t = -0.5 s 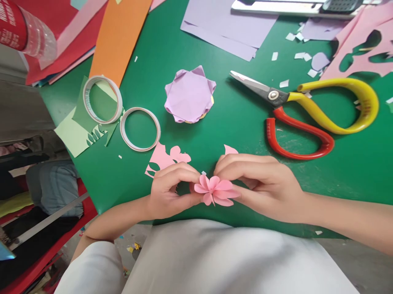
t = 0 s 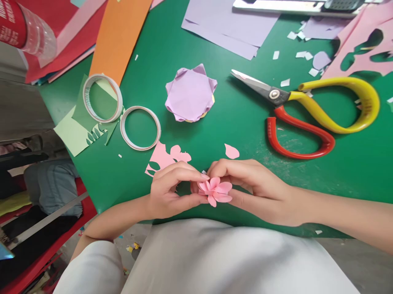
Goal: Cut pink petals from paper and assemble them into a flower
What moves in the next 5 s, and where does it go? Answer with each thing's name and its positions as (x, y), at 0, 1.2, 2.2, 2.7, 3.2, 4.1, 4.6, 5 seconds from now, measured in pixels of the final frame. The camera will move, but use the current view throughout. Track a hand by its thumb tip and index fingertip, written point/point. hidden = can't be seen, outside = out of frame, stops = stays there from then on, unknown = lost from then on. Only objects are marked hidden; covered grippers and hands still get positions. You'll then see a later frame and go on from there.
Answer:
pink paper flower: (214, 191) (211, 186) (212, 183) (212, 182) (212, 183) (212, 185) (214, 183) (216, 184)
left hand: (216, 203)/(212, 182) (204, 185)/(203, 180) (195, 173)/(199, 177) (196, 176)/(200, 179) (197, 176)/(201, 179) (204, 195)/(211, 168) (212, 190)/(209, 181) (207, 202)/(213, 187)
right hand: (214, 188)/(217, 196) (212, 185)/(213, 178) (218, 182)/(213, 181) (219, 179)/(214, 184) (217, 178)/(215, 185) (218, 182)/(213, 189) (220, 174)/(213, 183) (212, 180)/(218, 191)

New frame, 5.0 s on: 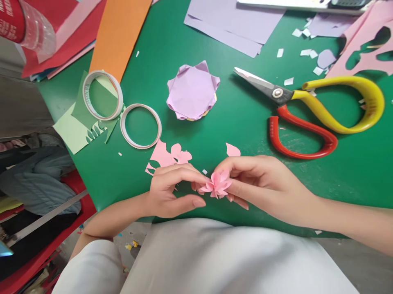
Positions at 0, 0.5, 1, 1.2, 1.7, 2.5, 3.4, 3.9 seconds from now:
pink paper flower: (217, 184) (213, 196) (208, 193) (209, 195) (207, 191) (208, 188) stops
left hand: (208, 201)/(214, 186) (222, 210)/(212, 187) (211, 193)/(204, 193) (212, 193)/(202, 194) (210, 190)/(201, 192) (210, 188)/(207, 187) (209, 203)/(209, 186) (208, 204)/(209, 184)
right hand: (213, 180)/(219, 190) (211, 199)/(214, 200) (214, 188)/(212, 195) (214, 188)/(214, 198) (227, 180)/(217, 188) (219, 185)/(217, 195) (217, 189)/(214, 194) (218, 189)/(213, 195)

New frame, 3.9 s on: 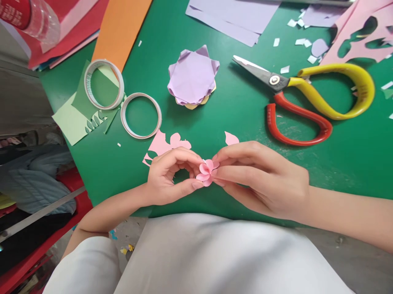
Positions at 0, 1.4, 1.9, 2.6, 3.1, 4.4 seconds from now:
pink paper flower: (207, 171) (206, 174) (204, 174) (208, 183) (207, 186) (204, 187)
left hand: (208, 187)/(208, 166) (203, 173)/(202, 172) (205, 175)/(204, 173) (214, 204)/(216, 176) (217, 204)/(212, 179) (209, 186)/(204, 190)
right hand: (217, 174)/(213, 178) (215, 172)/(212, 175) (214, 172)/(208, 175) (214, 178)/(218, 182) (214, 179)/(218, 185) (211, 191)/(213, 191)

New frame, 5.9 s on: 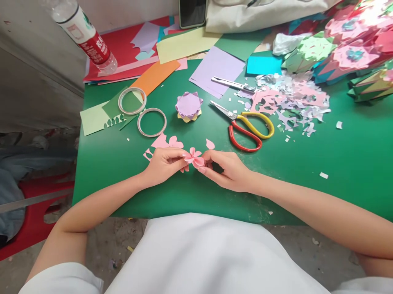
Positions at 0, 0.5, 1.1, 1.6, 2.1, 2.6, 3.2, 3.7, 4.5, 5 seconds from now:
pink paper flower: (194, 158) (197, 164) (197, 166) (199, 169) (197, 170) (199, 176) (197, 172) (195, 175) (196, 165) (198, 166)
left hand: (195, 160)/(194, 165) (195, 163)/(195, 169) (195, 167)/(195, 170) (197, 171)/(196, 175) (198, 171)/(193, 176) (195, 172)/(195, 179) (192, 167)/(195, 175) (192, 169)/(194, 177) (196, 168)/(199, 170) (192, 165)/(201, 171)
right hand: (199, 167)/(202, 168) (200, 169)/(201, 169) (197, 182)/(203, 161) (199, 181)/(200, 169) (205, 185)/(197, 170) (204, 173)/(203, 177) (202, 169)/(200, 173) (200, 173)/(199, 176) (204, 168)/(204, 163) (203, 167)/(202, 170)

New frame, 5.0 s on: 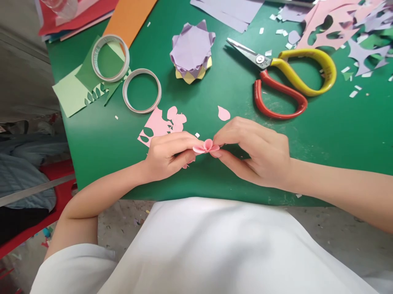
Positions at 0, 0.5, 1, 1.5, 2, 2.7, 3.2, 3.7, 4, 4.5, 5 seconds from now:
pink paper flower: (206, 147) (206, 154) (205, 154) (204, 153) (203, 151) (204, 150) (205, 146) (206, 146) (204, 152) (206, 151) (202, 133)
left hand: (198, 145)/(210, 152) (206, 152)/(206, 157) (207, 155)/(208, 149) (212, 162)/(204, 154) (205, 152)/(201, 153) (209, 157)/(202, 154) (209, 155)/(201, 148) (208, 152)/(201, 149) (212, 158)/(201, 154) (213, 155)/(203, 155) (176, 115)/(177, 110)
right hand: (213, 147)/(212, 152) (213, 151)/(205, 156) (212, 150)/(206, 156) (208, 151)/(205, 158) (209, 152)/(211, 154) (208, 156)/(212, 158) (207, 151)/(214, 155) (206, 152)/(211, 156) (207, 155)/(209, 162) (209, 151)/(209, 159) (212, 132)/(209, 132)

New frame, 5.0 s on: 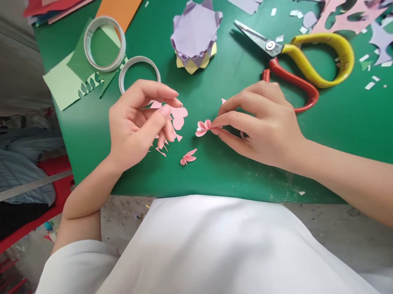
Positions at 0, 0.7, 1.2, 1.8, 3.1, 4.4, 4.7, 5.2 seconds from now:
pink paper flower: (204, 127) (204, 120) (204, 120) (204, 120) (204, 120) (204, 120) (204, 119) (203, 131)
thin white tape roll: (139, 76) (137, 79) (129, 68) (156, 84) (170, 106) (139, 104) stops
red and yellow scissors: (288, 59) (287, 56) (302, 44) (276, 93) (261, 102) (280, 66) stops
left hand: (176, 107)/(178, 102) (164, 120)/(160, 102) (139, 97)/(143, 99) (164, 119)/(171, 97) (173, 129)/(179, 139) (193, 132)/(192, 134) (196, 133)/(199, 135) (200, 143)/(202, 140)
right hand: (214, 127)/(211, 126) (273, 82)/(295, 45) (275, 70)/(312, 42) (228, 134)/(269, 84) (241, 102)/(274, 95) (224, 119)/(226, 108) (213, 120)/(214, 123) (203, 141)/(216, 144)

